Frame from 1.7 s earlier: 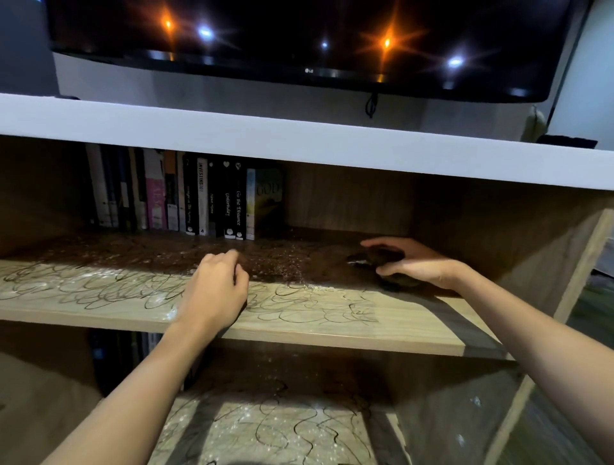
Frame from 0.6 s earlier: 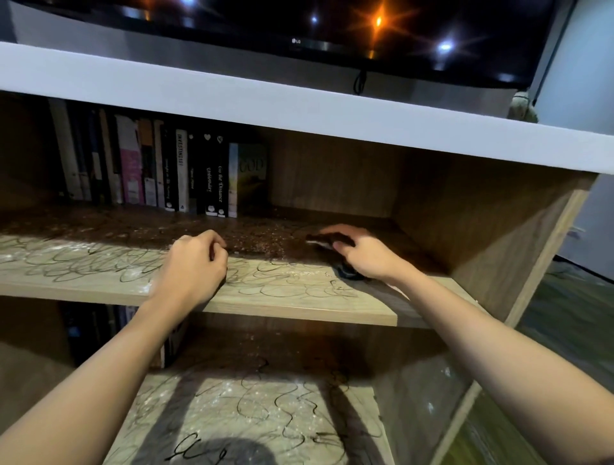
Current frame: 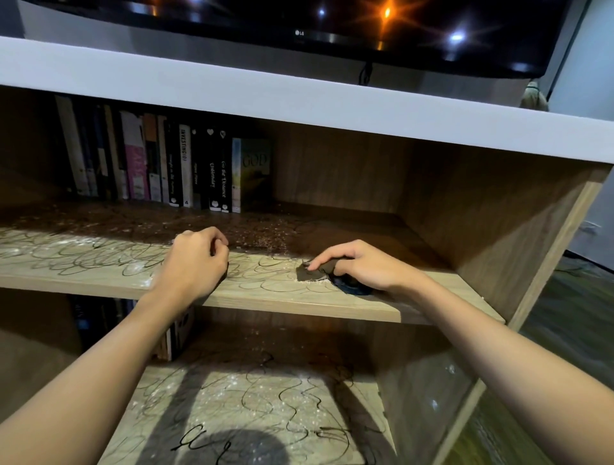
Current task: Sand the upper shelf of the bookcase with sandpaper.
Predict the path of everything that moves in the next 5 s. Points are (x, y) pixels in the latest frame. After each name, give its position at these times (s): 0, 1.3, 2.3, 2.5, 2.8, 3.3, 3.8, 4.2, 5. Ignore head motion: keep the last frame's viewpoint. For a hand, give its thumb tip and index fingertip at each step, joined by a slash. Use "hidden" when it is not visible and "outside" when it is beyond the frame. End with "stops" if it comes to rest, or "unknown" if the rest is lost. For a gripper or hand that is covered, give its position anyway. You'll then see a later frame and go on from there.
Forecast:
dark sandpaper piece with teal cloth: (321, 273) (319, 305) (372, 291) (394, 257) (318, 264) (324, 263) (342, 252) (398, 240) (349, 233)
left hand: (219, 238)/(226, 244) (218, 237)/(225, 243) (233, 238)/(230, 240) (239, 235)/(233, 244) (246, 234)/(243, 227) (247, 237)/(247, 231) (254, 216)/(258, 212) (271, 217)/(277, 215) (265, 219)/(270, 217)
right hand: (335, 263)/(310, 267) (353, 307)/(313, 306) (391, 287)/(361, 282) (388, 253)/(375, 248) (327, 266)/(308, 261) (327, 266)/(312, 260) (343, 253)/(334, 250) (392, 238)/(386, 234) (338, 216)/(337, 215)

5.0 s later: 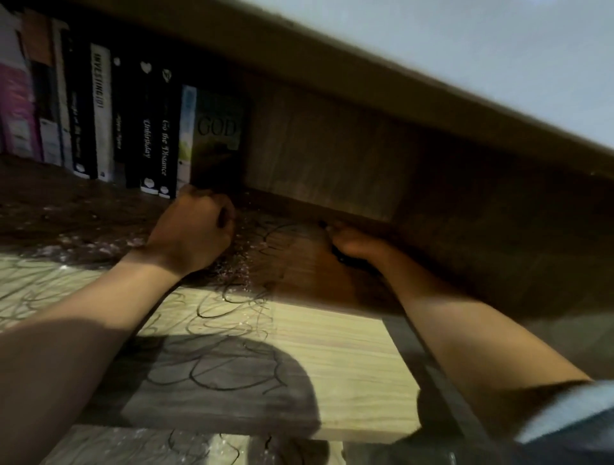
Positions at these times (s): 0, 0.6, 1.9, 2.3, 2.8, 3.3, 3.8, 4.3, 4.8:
dark sandpaper piece with teal cloth: (336, 247) (347, 229) (364, 227) (308, 230) (273, 207) (349, 225) (370, 232) (281, 207) (268, 204)
left hand: (222, 220)/(231, 217) (226, 213)/(235, 210) (222, 204)/(230, 200) (223, 208)/(230, 199) (223, 202)/(227, 163) (228, 202)/(229, 161) (227, 206)/(230, 167) stops
right hand: (326, 223)/(323, 220) (340, 220)/(341, 217) (353, 223)/(357, 222) (311, 218)/(297, 214) (271, 202)/(266, 200) (336, 218)/(338, 217) (364, 234)/(354, 229) (279, 203)/(280, 199) (269, 194)/(253, 192)

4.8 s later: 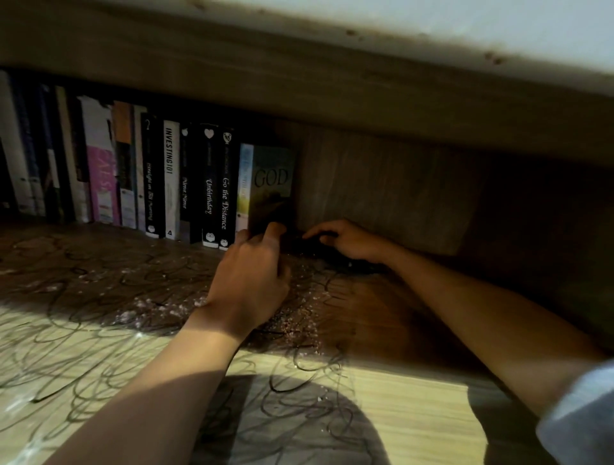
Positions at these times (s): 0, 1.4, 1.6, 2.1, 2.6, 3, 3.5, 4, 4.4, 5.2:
dark sandpaper piece with teal cloth: (321, 247) (298, 277) (299, 299) (285, 324) (372, 309) (305, 361) (317, 372) (353, 423) outside outside
left hand: (283, 255)/(284, 217) (264, 256)/(271, 233) (213, 285)/(219, 272) (137, 341)/(159, 339) (123, 339)/(146, 342) (127, 341)/(147, 351) (129, 342)/(151, 359) (131, 337)/(153, 350) (127, 339)/(150, 348) (135, 341)/(153, 352)
right hand: (322, 238)/(306, 237) (299, 276)/(271, 269) (304, 288)/(273, 288) (296, 315)/(262, 323) (374, 309)/(356, 296) (324, 363)/(275, 356) (345, 370)/(284, 369) (379, 415)/(309, 402) outside outside

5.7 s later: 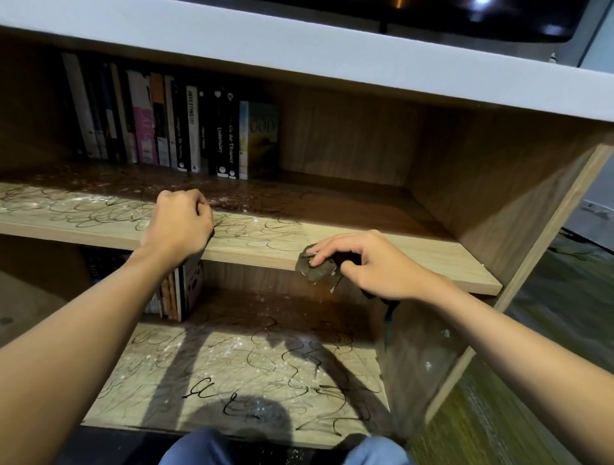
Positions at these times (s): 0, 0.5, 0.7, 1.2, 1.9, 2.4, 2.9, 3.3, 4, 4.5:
dark sandpaper piece with teal cloth: (323, 267) (350, 245) (379, 232) (357, 198) (312, 187) (323, 186) (308, 182) (309, 186) (277, 184) (278, 189)
left hand: (200, 201)/(205, 211) (213, 204)/(214, 206) (221, 197)/(216, 200) (219, 184)/(220, 180) (221, 176)/(219, 175) (218, 174)/(215, 179) (217, 176)/(219, 179) (219, 174)/(221, 176) (219, 174)/(220, 176) (216, 180)/(220, 177)
right hand: (346, 263)/(312, 260) (363, 248)/(336, 236) (377, 234)/(365, 226) (349, 193)/(346, 191) (308, 182)/(305, 181) (319, 180)/(313, 182) (304, 173)/(299, 176) (300, 177)/(290, 178) (274, 179)/(262, 178) (272, 183)/(258, 182)

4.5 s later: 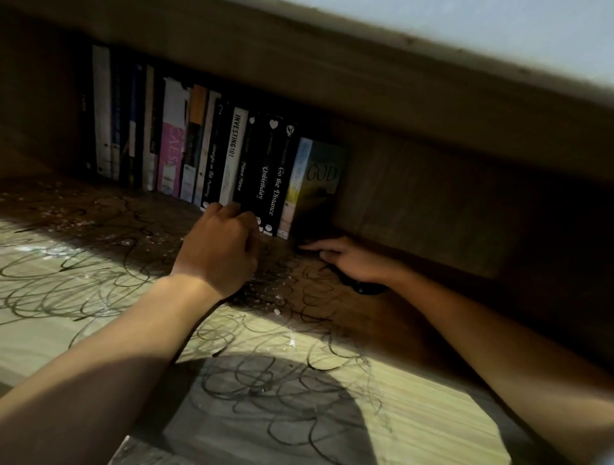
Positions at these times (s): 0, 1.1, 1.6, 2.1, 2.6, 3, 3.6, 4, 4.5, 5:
dark sandpaper piece with teal cloth: (326, 261) (391, 274) (382, 269) (364, 267) (354, 264) (429, 278) (467, 295) (392, 311) (371, 302) (343, 288)
left hand: (244, 243)/(251, 238) (250, 240)/(254, 235) (250, 243)/(257, 241) (250, 244)/(255, 241) (248, 244)/(254, 239) (249, 246)/(256, 240) (255, 245)/(264, 242) (251, 252)/(260, 243) (254, 260)/(266, 249) (221, 278)/(226, 267)
right hand: (320, 251)/(300, 246) (390, 261)/(371, 253) (386, 263)/(367, 254) (368, 260)/(344, 251) (363, 260)/(338, 248) (430, 275)/(417, 268) (469, 293)/(452, 286) (403, 308)/(376, 299) (382, 304)/(362, 295) (355, 287)/(335, 277)

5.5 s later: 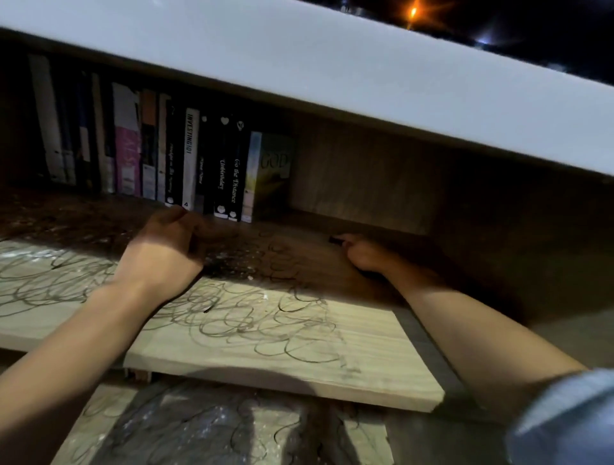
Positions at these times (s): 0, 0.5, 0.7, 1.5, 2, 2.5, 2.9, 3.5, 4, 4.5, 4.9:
dark sandpaper piece with teal cloth: (340, 243) (370, 258) (316, 249) (383, 289) (359, 312) (337, 347) (385, 313) (450, 319) (355, 325) (335, 247) (282, 238)
left hand: (194, 245)/(201, 237) (198, 244)/(208, 233) (198, 244)/(207, 234) (192, 262)/(205, 237) (200, 254)/(209, 237) (189, 255)/(182, 260) (158, 258)/(161, 259) (171, 267)/(153, 266) (150, 256)/(137, 260) (113, 250)/(118, 260) (134, 255)/(149, 254)
right hand: (338, 241)/(327, 235) (373, 253)/(355, 249) (321, 248)/(306, 239) (388, 285)/(369, 282) (379, 306)/(352, 298) (351, 346)/(316, 327) (388, 314)/(375, 293) (449, 317)/(445, 309) (371, 318)/(341, 310) (335, 245)/(327, 241) (289, 238)/(272, 233)

